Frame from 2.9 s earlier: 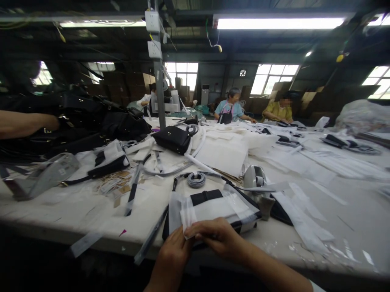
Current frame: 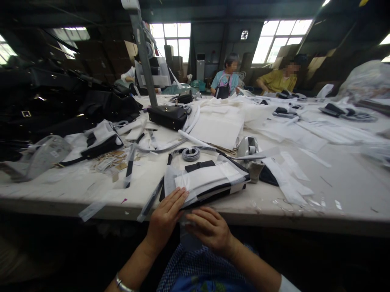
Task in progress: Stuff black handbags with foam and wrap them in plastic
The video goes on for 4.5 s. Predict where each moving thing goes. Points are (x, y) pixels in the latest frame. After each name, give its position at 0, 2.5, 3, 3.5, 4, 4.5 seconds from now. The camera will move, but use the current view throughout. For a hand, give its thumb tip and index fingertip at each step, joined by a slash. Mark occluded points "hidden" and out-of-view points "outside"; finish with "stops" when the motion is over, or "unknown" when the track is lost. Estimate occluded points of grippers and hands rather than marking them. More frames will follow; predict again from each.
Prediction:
translucent white wrapping strip: (188, 225) (188, 211) (184, 196) (183, 186) stops
left hand: (182, 207)/(188, 194) (178, 206)/(187, 198) (177, 208)/(185, 198) (173, 208)/(184, 194) (173, 208)/(185, 196) (170, 210)/(185, 190)
right hand: (194, 228)/(188, 228) (203, 229)/(197, 229) (186, 190)/(184, 192) (186, 186)/(190, 189) (188, 185)/(190, 188) (189, 183)/(187, 178)

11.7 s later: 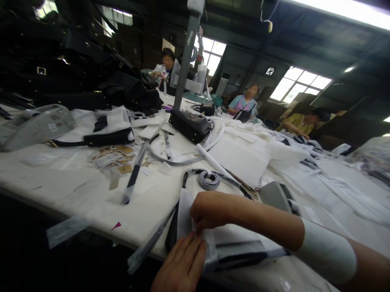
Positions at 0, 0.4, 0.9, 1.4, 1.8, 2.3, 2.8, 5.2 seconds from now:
black handbag wrapped in white sheet: (219, 237) (220, 234) (222, 230) (216, 228) (217, 231) (214, 231) (213, 217) hidden
translucent white wrapping strip: (206, 247) (205, 241) (204, 234) (201, 235) (205, 236) (205, 236) (205, 236) hidden
left hand: (192, 260)/(206, 245) (191, 259)/(204, 245) (183, 259)/(205, 242) (175, 272)/(204, 240) (186, 236)/(183, 207) (208, 225)/(199, 224) (207, 240)/(183, 209) (130, 97)/(130, 99)
right hand: (199, 232)/(198, 226) (197, 229)/(203, 210) (198, 204)/(199, 195) (197, 210)/(197, 199) (256, 215)/(252, 203) (261, 217)/(254, 210) (268, 200)/(261, 187) unknown

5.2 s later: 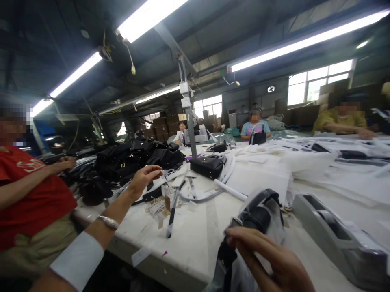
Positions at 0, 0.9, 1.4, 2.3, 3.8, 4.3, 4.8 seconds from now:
brown hang tag with string: (166, 197) (239, 211) (239, 228) (316, 288) (245, 247) (249, 235) (238, 219)
left hand: (161, 169)/(161, 170) (201, 163)/(201, 160) (228, 160)/(226, 156) (254, 199)/(252, 193) (208, 217)/(211, 221) (218, 226)/(219, 212) (236, 231)/(233, 215)

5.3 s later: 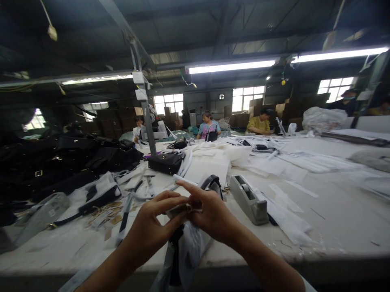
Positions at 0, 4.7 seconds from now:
left hand: (187, 213)/(189, 201) (199, 218)/(204, 215)
right hand: (189, 213)/(176, 181) (211, 212)/(205, 211)

